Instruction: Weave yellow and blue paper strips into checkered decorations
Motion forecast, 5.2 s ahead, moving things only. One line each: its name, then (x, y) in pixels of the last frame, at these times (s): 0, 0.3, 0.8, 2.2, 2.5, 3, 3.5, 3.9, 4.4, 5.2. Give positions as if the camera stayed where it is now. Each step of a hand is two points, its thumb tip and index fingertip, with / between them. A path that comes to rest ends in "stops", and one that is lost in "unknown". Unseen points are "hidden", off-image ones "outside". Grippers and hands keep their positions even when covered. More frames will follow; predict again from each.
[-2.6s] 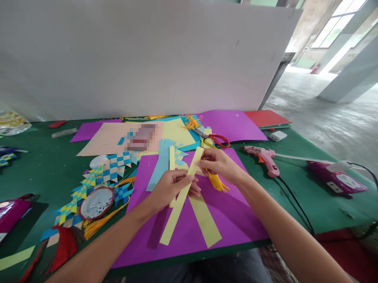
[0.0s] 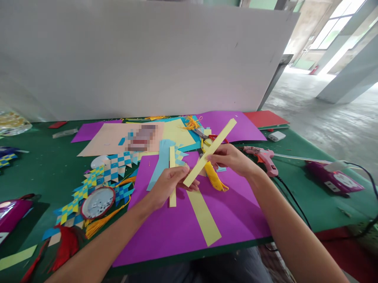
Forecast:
folded yellow paper strip: (210, 153) (210, 151) (205, 159) (210, 161) (181, 179) (179, 173) stops
wide yellow paper strip: (200, 208) (200, 208) (200, 208) (200, 208) (200, 208) (200, 208) (196, 185) (192, 166) (188, 171) (201, 146)
left hand: (191, 167)/(197, 178) (196, 175)/(196, 181) (196, 174)/(194, 178) (176, 163)/(178, 168) (168, 159)/(170, 153) (180, 169)/(184, 162) (181, 170)/(185, 164) (189, 176)/(196, 178) (194, 178)/(194, 180) (189, 167)/(192, 171)
right hand: (206, 158)/(208, 162) (204, 160)/(202, 161) (202, 167)/(194, 161) (210, 137)/(210, 143) (179, 153)/(186, 159) (191, 195)/(192, 184) unknown

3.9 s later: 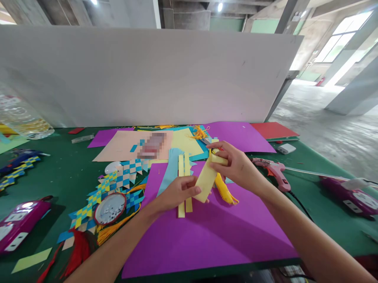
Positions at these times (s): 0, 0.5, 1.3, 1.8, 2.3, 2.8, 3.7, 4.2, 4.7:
wide yellow paper strip: (207, 177) (203, 181) (213, 158) (213, 159) (203, 187) (200, 193) (200, 196) (202, 195) hidden
left hand: (203, 186)/(208, 188) (207, 189)/(206, 190) (201, 177)/(203, 181) (194, 170)/(196, 171) (208, 187)/(207, 184) (205, 180)/(206, 183) (160, 134)/(161, 135) (198, 158)/(203, 161) unknown
right hand: (211, 164)/(207, 150) (211, 162)/(209, 170) (226, 146)/(231, 161) (230, 143)/(229, 155) (210, 168)/(204, 172) (203, 168)/(209, 181) (203, 165)/(214, 174) (202, 167)/(212, 179) (207, 159)/(206, 168)

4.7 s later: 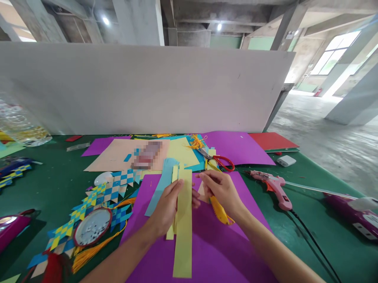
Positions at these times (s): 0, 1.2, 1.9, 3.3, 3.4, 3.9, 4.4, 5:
wide yellow paper strip: hidden (186, 234) (184, 232) (186, 228) (185, 227) (193, 226) (193, 220) (195, 215)
right hand: (199, 174)/(199, 183) (192, 188)/(196, 192) (192, 185)/(200, 194) (194, 183)/(203, 195) (194, 183)/(204, 194) stops

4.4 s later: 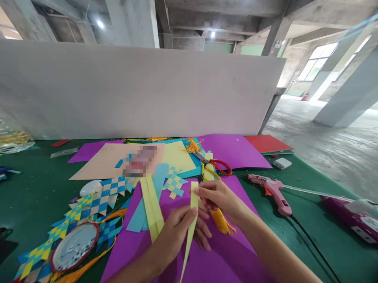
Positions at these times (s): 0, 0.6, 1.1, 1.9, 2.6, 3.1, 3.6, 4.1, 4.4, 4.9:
wide yellow paper strip: (190, 234) (193, 228) (194, 225) (192, 224) (187, 221) (188, 220) (189, 215) (192, 208) (190, 206) (191, 203)
left hand: (199, 205)/(206, 219) (200, 205)/(206, 217) (204, 208)/(210, 222) (202, 210)/(208, 218) (200, 210)/(203, 220) (203, 216)/(202, 219) (199, 209)/(205, 218) (202, 212)/(210, 224) (197, 209)/(210, 221) (198, 207)/(212, 221)
right hand: (193, 189)/(203, 202) (192, 190)/(204, 202) (198, 181)/(206, 195) (192, 190)/(203, 203) (187, 197)/(198, 211) (188, 195)/(199, 210) (189, 194)/(198, 207) (192, 189)/(203, 203) (191, 191)/(201, 206) (189, 196)/(197, 207)

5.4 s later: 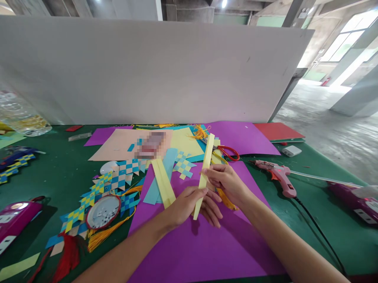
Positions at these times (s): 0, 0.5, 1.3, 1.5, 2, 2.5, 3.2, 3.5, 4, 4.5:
wide yellow paper strip: (204, 176) (217, 161) (206, 179) (210, 183) (200, 174) (203, 177) (201, 193) (200, 194) (200, 194) (200, 198)
left hand: (211, 188)/(222, 202) (215, 194)/(227, 214) (212, 184)/(216, 196) (215, 190)/(218, 204) (207, 180)/(212, 189) (209, 183)/(213, 195) (209, 181)/(214, 193) (210, 180)/(215, 192) (209, 181)/(215, 192) (211, 183)/(216, 197)
right hand: (204, 169)/(217, 181) (214, 160)/(223, 170) (209, 165)/(222, 178) (222, 154)/(236, 168) (208, 171)/(211, 180) (207, 169)/(211, 176) (200, 177)/(205, 185) (200, 177)/(207, 185) (199, 176)/(206, 185) (207, 171)/(216, 176)

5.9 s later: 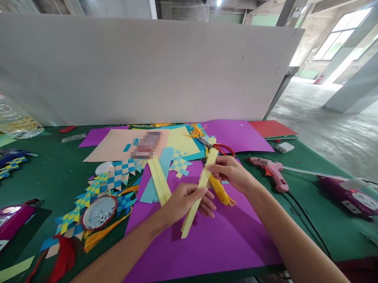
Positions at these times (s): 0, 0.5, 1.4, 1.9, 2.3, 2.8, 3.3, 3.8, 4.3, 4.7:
wide yellow paper strip: (200, 191) (201, 187) (200, 186) (203, 182) (203, 179) (204, 177) (202, 176) (205, 169) (213, 161) (219, 156)
left hand: (209, 186)/(214, 198) (208, 186)/(214, 198) (205, 185)/(216, 195) (209, 188)/(217, 196) (208, 186)/(218, 192) (209, 187)/(218, 196) (208, 186)/(217, 193) (208, 187)/(213, 201) (209, 191)/(215, 207) (209, 190)/(216, 207)
right hand: (204, 168)/(214, 174) (201, 175)/(210, 181) (198, 180)/(204, 187) (202, 175)/(208, 181) (200, 179)/(206, 184) (200, 177)/(207, 183) (201, 178)/(206, 183) (203, 176)/(211, 180) (210, 168)/(216, 173) (214, 163)/(223, 168)

